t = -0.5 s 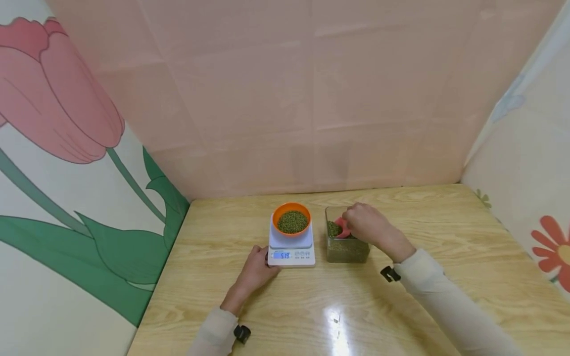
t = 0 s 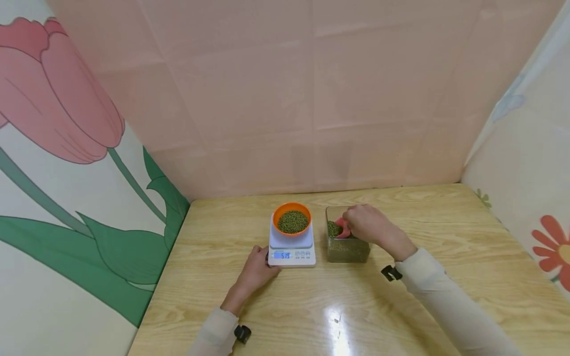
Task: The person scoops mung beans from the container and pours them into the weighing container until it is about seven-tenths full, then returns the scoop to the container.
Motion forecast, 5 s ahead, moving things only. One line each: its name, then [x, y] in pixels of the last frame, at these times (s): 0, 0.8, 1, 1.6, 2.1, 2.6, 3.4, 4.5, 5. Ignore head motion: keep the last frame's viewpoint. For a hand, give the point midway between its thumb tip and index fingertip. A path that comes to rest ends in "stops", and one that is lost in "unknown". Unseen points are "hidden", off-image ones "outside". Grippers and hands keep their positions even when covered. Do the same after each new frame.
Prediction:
right hand: [359, 227] [357, 228] [358, 227] [360, 223] [360, 222] [361, 221] [364, 219] [369, 217] [372, 215]

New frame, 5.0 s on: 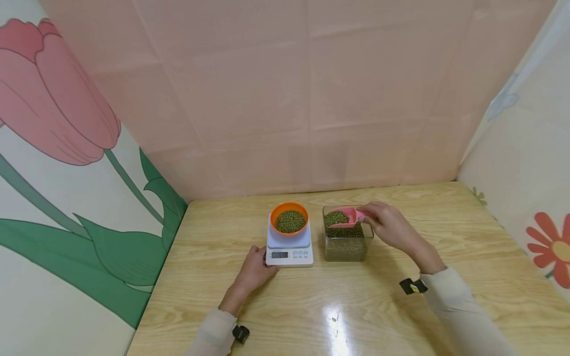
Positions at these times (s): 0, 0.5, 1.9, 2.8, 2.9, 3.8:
pink plastic scoop: [343, 218] [345, 215] [346, 207] [331, 201] [329, 201] [317, 203]
right hand: [369, 214] [370, 212] [373, 206] [355, 200] [353, 200] [340, 201]

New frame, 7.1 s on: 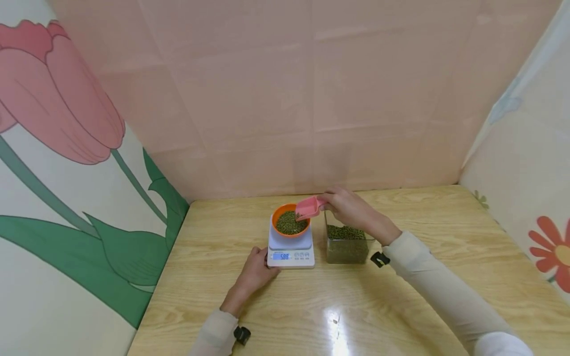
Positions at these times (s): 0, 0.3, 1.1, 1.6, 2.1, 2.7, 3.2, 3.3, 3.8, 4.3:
pink plastic scoop: [309, 208] [310, 208] [311, 209] [315, 208] [329, 206] [342, 208] [351, 217] [354, 220] [351, 226] [347, 229]
right hand: [329, 205] [330, 206] [332, 207] [339, 206] [353, 205] [368, 207] [376, 213] [375, 215] [368, 223] [362, 225]

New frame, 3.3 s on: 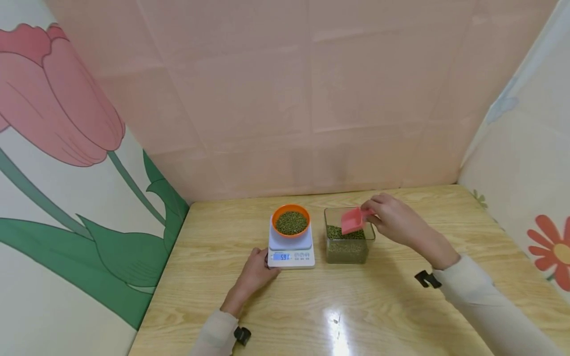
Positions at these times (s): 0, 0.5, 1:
right hand: [375, 215] [368, 223] [362, 225]

